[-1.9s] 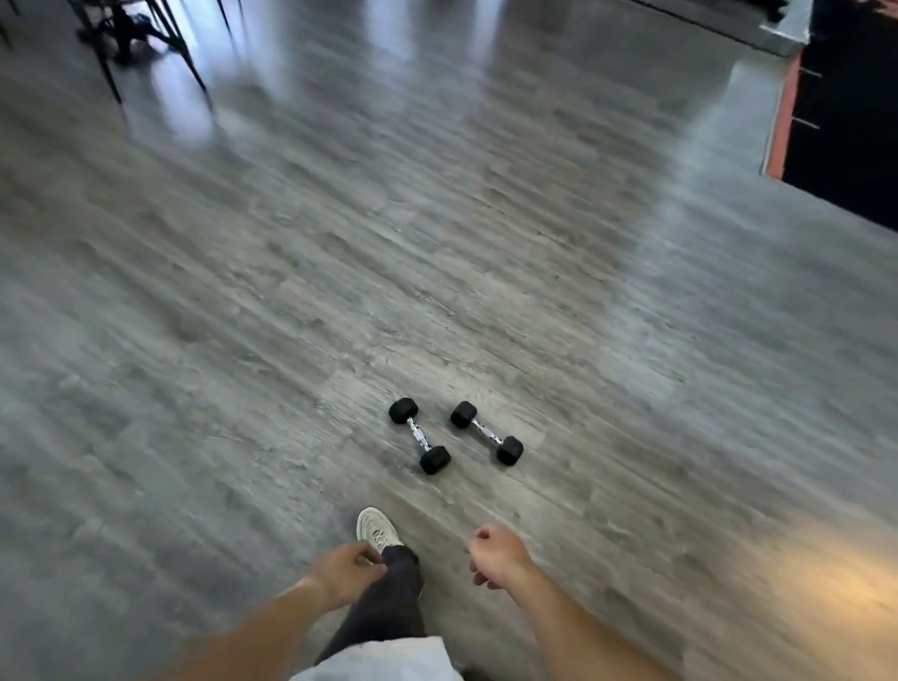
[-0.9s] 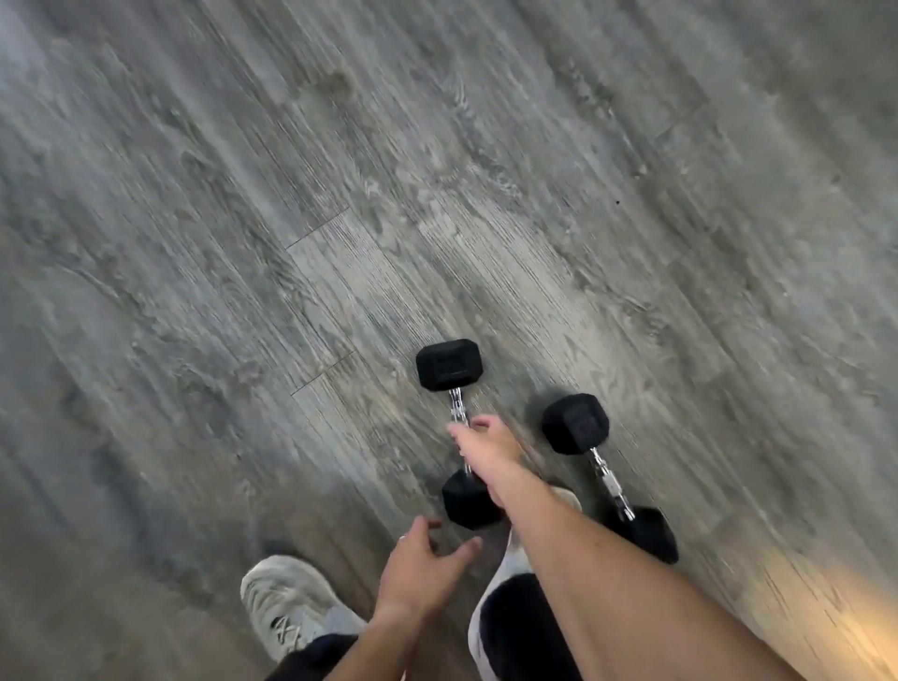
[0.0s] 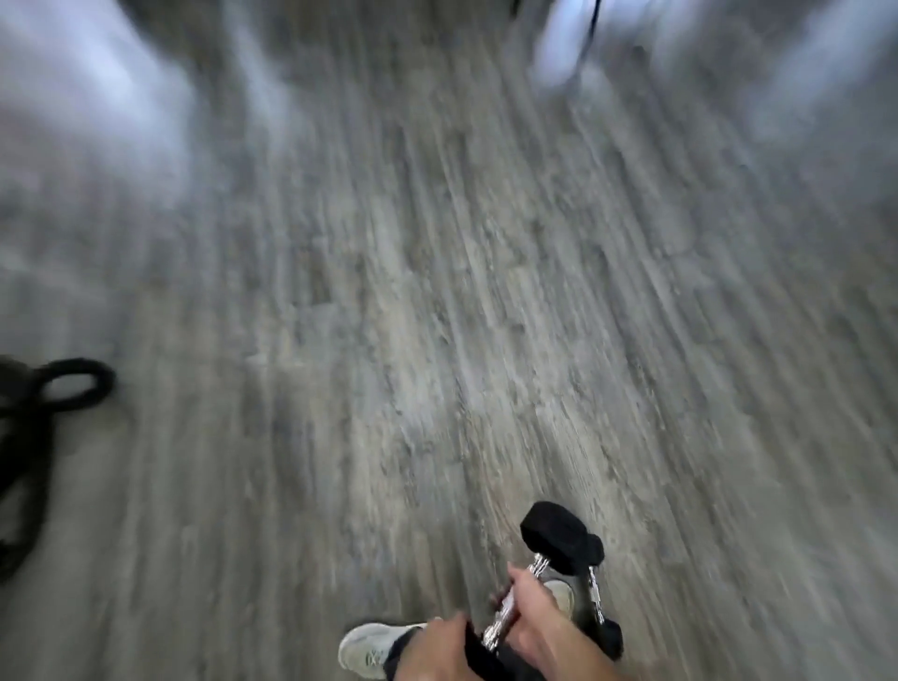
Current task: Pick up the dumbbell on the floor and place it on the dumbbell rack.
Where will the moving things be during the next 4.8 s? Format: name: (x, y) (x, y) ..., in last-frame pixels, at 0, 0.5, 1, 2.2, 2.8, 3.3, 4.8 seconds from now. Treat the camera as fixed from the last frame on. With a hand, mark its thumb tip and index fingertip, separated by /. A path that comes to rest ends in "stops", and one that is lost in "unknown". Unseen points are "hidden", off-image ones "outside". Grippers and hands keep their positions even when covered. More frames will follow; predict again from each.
small black hex dumbbell (10): (514, 601) outside outside hidden hidden hidden hidden
left hand: (481, 637)/(464, 604) outside outside unknown
right hand: (500, 570)/(494, 587) outside outside unknown

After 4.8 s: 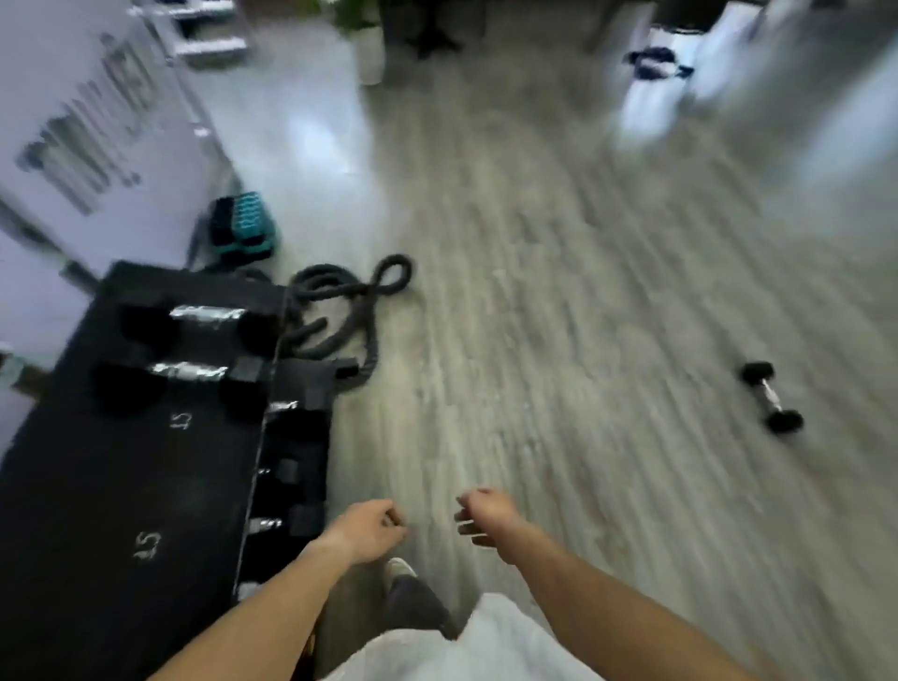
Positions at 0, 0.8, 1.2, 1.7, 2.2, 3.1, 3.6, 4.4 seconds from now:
small black hex dumbbell (10): (770, 397) (770, 397) (770, 397) (770, 397) (770, 397) (790, 406) outside (742, 307)
left hand: (408, 531)/(401, 534) (720, 376)/(713, 375) (850, 360)/(845, 360) outside outside (813, 419)/(802, 419) outside/(878, 320) (770, 359)/(724, 350)
right hand: (462, 504)/(456, 510) (791, 404)/(784, 401) outside outside outside (774, 403)/(775, 410) (882, 300)/(896, 296) (697, 319)/(717, 310)

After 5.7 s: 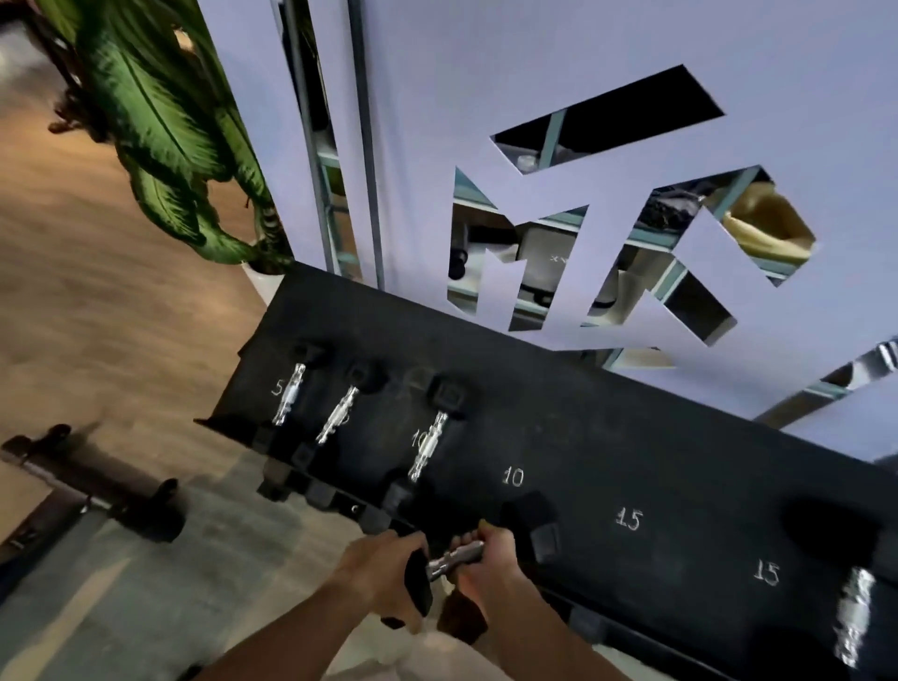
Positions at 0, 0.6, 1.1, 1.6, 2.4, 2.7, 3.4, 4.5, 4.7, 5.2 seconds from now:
small black hex dumbbell (10): (470, 553) (498, 469) (489, 464) (485, 456) stops
left hand: (428, 621)/(428, 557) (471, 498)/(466, 483) (431, 509)/(421, 510) outside outside outside outside outside outside outside
right hand: (474, 516)/(479, 524) (482, 445)/(483, 445) unknown

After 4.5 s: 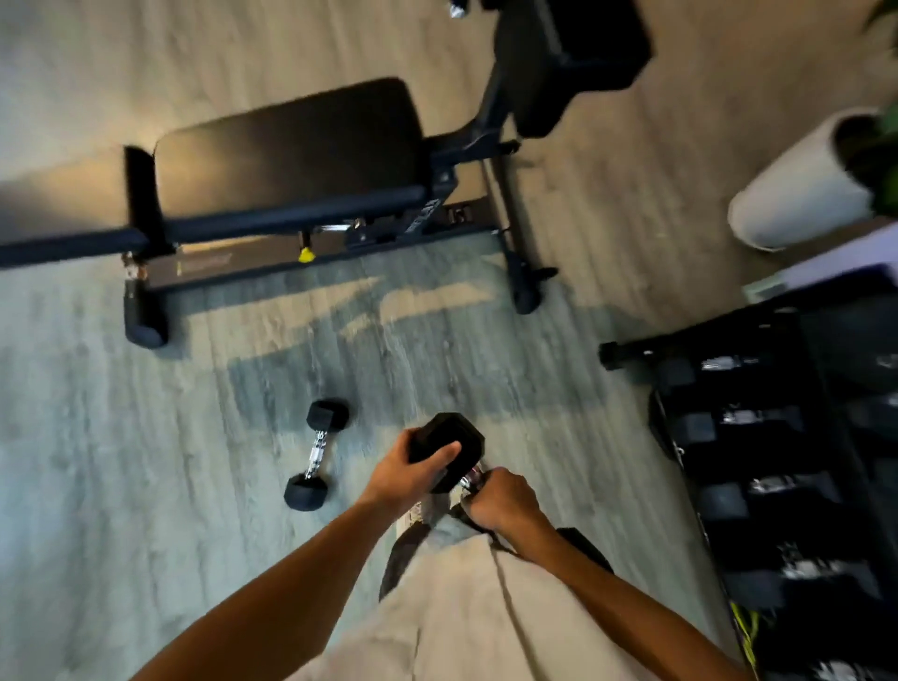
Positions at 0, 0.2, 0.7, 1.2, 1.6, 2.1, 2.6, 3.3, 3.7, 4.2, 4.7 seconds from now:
medium black hex dumbbell (15): (491, 494) (562, 553) outside outside outside outside outside outside outside hidden hidden
left hand: (458, 448)/(433, 440) (562, 521)/(518, 465) outside outside outside outside outside outside outside outside outside
right hand: (462, 494)/(475, 488) (531, 541)/(539, 533) outside outside outside outside outside outside outside outside outside

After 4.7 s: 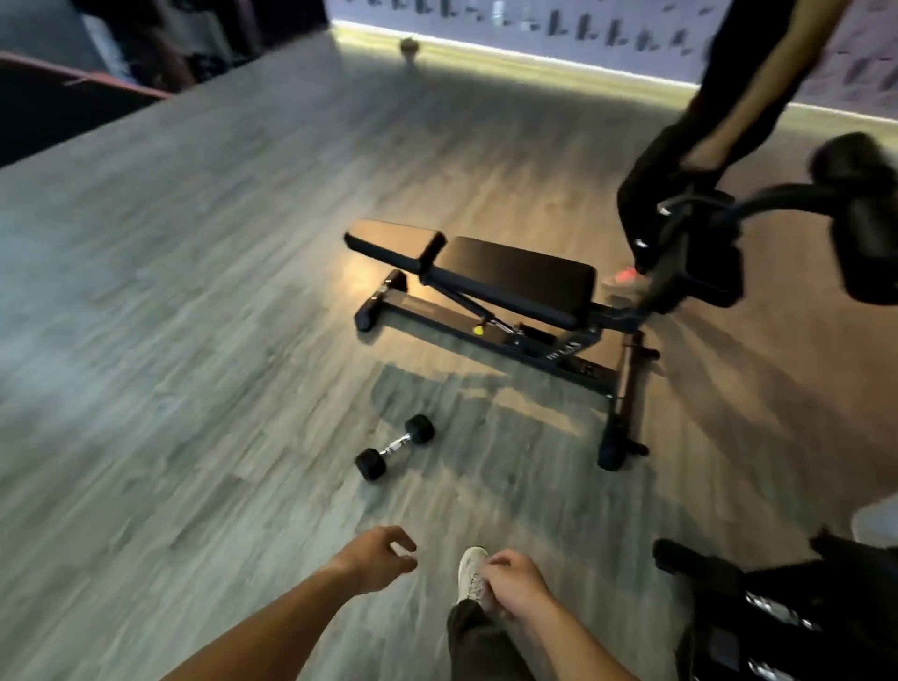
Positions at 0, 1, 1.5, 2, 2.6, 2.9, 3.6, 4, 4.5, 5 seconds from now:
medium black hex dumbbell (15): (394, 447) (394, 447) (394, 447) (396, 443) (398, 334) (443, 316) (381, 477) outside outside outside
left hand: (415, 556)/(413, 550) (337, 412)/(337, 411) (361, 431)/(361, 435) (362, 440)/(364, 456) (363, 300)/(361, 317) (423, 265)/(412, 285) (451, 454)/(441, 449) outside outside unknown
right hand: (489, 570)/(480, 575) (387, 388)/(383, 392) (377, 426)/(378, 427) (390, 450)/(389, 449) (387, 340)/(391, 344) (419, 312)/(432, 325) (393, 467)/(394, 479) outside outside outside

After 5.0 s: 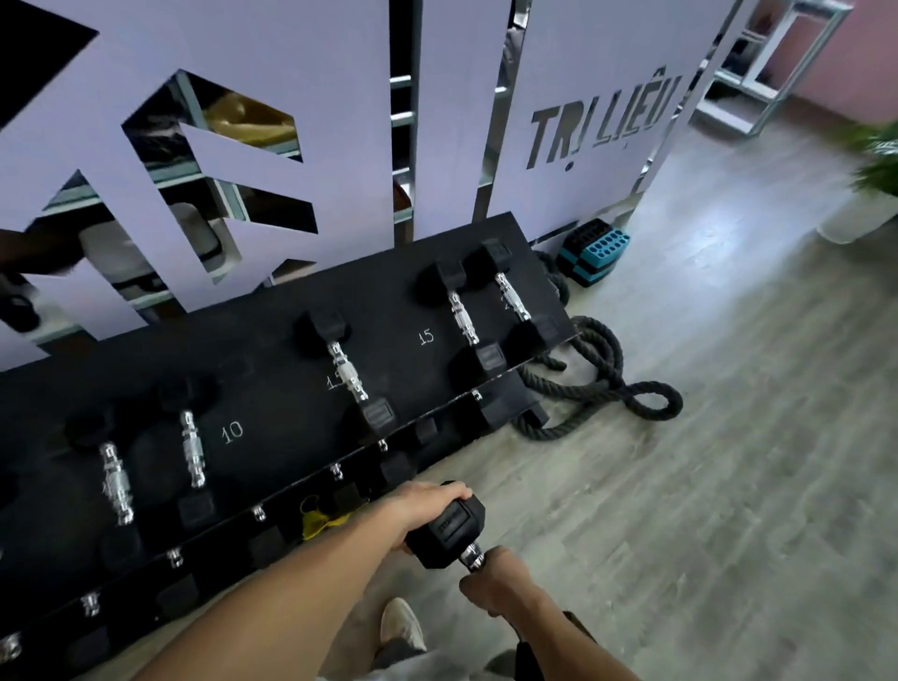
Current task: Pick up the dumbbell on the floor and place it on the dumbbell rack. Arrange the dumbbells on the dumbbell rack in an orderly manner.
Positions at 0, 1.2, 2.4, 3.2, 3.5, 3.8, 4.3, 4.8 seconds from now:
medium black hex dumbbell (15): (497, 586) (388, 340) (389, 349) stops
large black hex dumbbell (20): (511, 298) (511, 298) (511, 298) (511, 298) (511, 298) (514, 295) (522, 293) (533, 286)
left hand: (471, 482)/(459, 503) (361, 302)/(349, 309) (405, 339)/(402, 341) (522, 318)/(521, 322) (522, 287)/(518, 292) (495, 271)/(494, 280) (508, 269)/(474, 263) (534, 254)/(499, 235)
right hand: (477, 576)/(476, 579) (366, 336)/(372, 345) (431, 358)/(424, 363) (557, 334)/(550, 336) (555, 309)/(549, 312) (518, 296)/(519, 296) (503, 293)/(508, 297) (514, 285)/(519, 287)

